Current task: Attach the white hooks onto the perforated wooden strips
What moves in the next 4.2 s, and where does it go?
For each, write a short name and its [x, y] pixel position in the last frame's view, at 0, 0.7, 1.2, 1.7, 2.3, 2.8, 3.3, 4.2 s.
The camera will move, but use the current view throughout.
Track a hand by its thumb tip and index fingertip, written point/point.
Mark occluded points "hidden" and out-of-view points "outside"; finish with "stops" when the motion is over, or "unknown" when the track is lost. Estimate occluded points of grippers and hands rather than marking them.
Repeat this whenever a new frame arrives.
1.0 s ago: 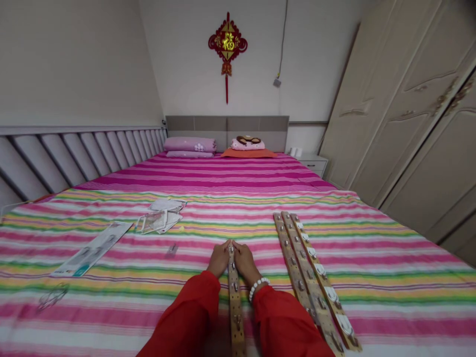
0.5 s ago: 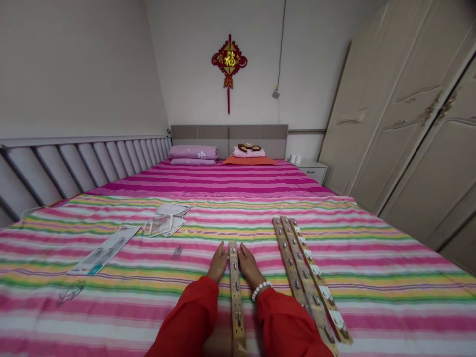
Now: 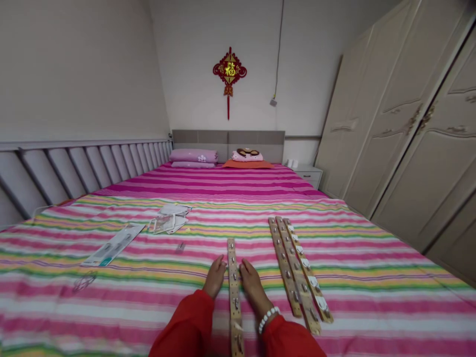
perforated wooden strip: [234, 293] [235, 293] [234, 292] [262, 279] [268, 265] stops
bunch of clear adhesive hooks: [234, 280] [234, 280] [234, 280] [260, 275] [267, 263] [270, 265] stops
left hand: [226, 259]/[224, 255] [229, 273]/[233, 275] [228, 274]/[230, 271] [229, 275]/[229, 271] [229, 275]/[230, 271] [232, 281]/[232, 275] [221, 324]/[221, 301] [218, 314]/[189, 278]

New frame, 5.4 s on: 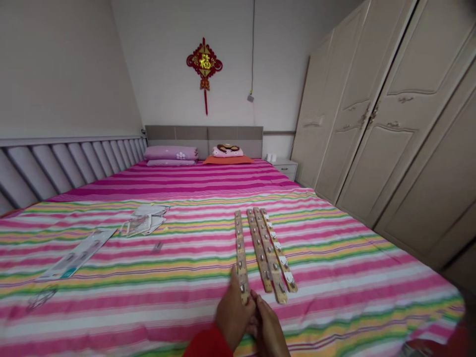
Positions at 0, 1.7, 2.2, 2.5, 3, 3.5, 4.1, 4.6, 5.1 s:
perforated wooden strip: [241, 253] [170, 280] [185, 271] [175, 262] [180, 249] [179, 258] stops
perforated wooden strip: [258, 248] [258, 248] [258, 248] [258, 248] [258, 248] [258, 247] [249, 247] stops
bunch of clear adhesive hooks: [241, 252] [157, 241] [159, 243] stops
clear adhesive hook: hidden hidden hidden hidden hidden hidden [266, 275] [268, 272] [207, 247]
bunch of clear adhesive hooks: [258, 246] [258, 246] [258, 246] [258, 246] [258, 246] [258, 246] [249, 243] stops
left hand: [249, 298]/[233, 267] [161, 236]/[164, 244] unknown
right hand: [257, 294]/[246, 293] [183, 304]/[179, 292] [199, 286]/[197, 278] [183, 274]/[182, 268] [255, 297]/[255, 297] [268, 305]/[265, 304] [263, 281]/[260, 285] [257, 285]/[254, 286] [244, 280]/[246, 283]

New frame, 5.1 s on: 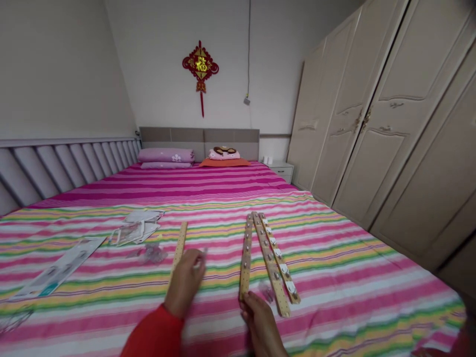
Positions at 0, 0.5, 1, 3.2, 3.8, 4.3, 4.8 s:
perforated wooden strip: [246, 255] [247, 254] [198, 261] [198, 277] [186, 270] stops
clear adhesive hook: [202, 258] [146, 277] stops
bunch of clear adhesive hooks: [246, 250] [246, 248] [191, 245] [150, 252] stops
left hand: [212, 265]/[215, 265] [192, 271]/[191, 265] [205, 252]/[195, 241] [155, 242]/[151, 241] [195, 278]/[199, 264] [196, 282]/[199, 266] [273, 308]/[273, 275]
right hand: [243, 294]/[244, 296] [252, 269]/[246, 286] [207, 279]/[200, 296] [209, 300]/[198, 324] [179, 300]/[180, 298] [291, 314]/[287, 322] [284, 296]/[281, 303]

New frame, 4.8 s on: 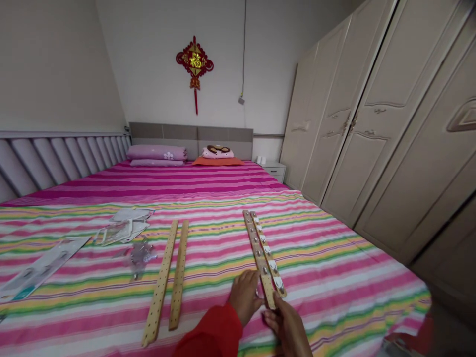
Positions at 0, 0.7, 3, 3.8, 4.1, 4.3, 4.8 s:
perforated wooden strip: [260, 257] [255, 255] [194, 272] stops
small clump of clear adhesive hooks: [257, 288] [139, 263] hidden hidden hidden hidden hidden
bunch of clear adhesive hooks: [258, 249] [255, 248] [136, 259] hidden hidden hidden hidden
left hand: [262, 302]/[263, 271] [141, 270]/[139, 258] [174, 285]/[175, 270] [185, 305]/[189, 282] [185, 305]/[189, 282] [185, 306]/[189, 283] [240, 287]/[241, 284]
right hand: [272, 291]/[270, 298] [258, 290]/[256, 294] [191, 309]/[192, 329] [278, 281]/[280, 283] [277, 281]/[277, 282] [277, 283]/[279, 288] [283, 278]/[284, 283]

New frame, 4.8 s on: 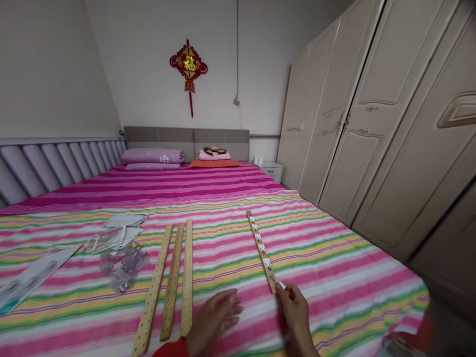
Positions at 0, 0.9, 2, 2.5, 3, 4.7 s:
perforated wooden strip: [262, 252] [254, 249] [151, 313] [166, 312] [209, 272] [200, 275]
bunch of white hooks: [262, 247] [254, 246] [116, 263] [122, 261] [143, 272] [139, 284]
left hand: [233, 293]/[236, 290] [223, 283]/[222, 277] [132, 251]/[131, 253] [140, 251]/[141, 256] [146, 275]/[150, 260] outside
right hand: [278, 281]/[280, 286] [257, 280]/[262, 277] unknown

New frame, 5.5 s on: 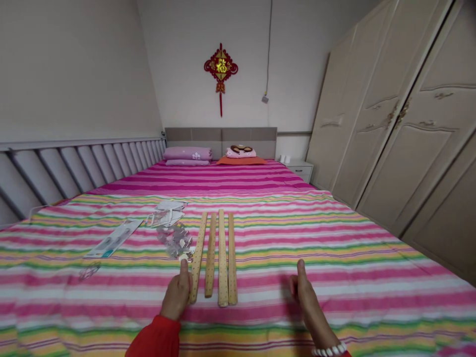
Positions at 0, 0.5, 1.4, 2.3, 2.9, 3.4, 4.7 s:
white adhesive hook: hidden [184, 261] [215, 274] [234, 284] [236, 278] [234, 282] [233, 285]
left hand: [186, 261]/[186, 290] [186, 264]/[184, 255] [216, 279]/[214, 276] [226, 293]/[230, 287] [227, 291]/[224, 281] [227, 294]/[231, 284] [227, 290]/[233, 278]
right hand: [300, 260]/[295, 292] [259, 276]/[266, 297] [226, 283]/[229, 278] [240, 277]/[232, 278] [236, 272]/[241, 278] [233, 277]/[241, 293] [234, 288]/[234, 279]

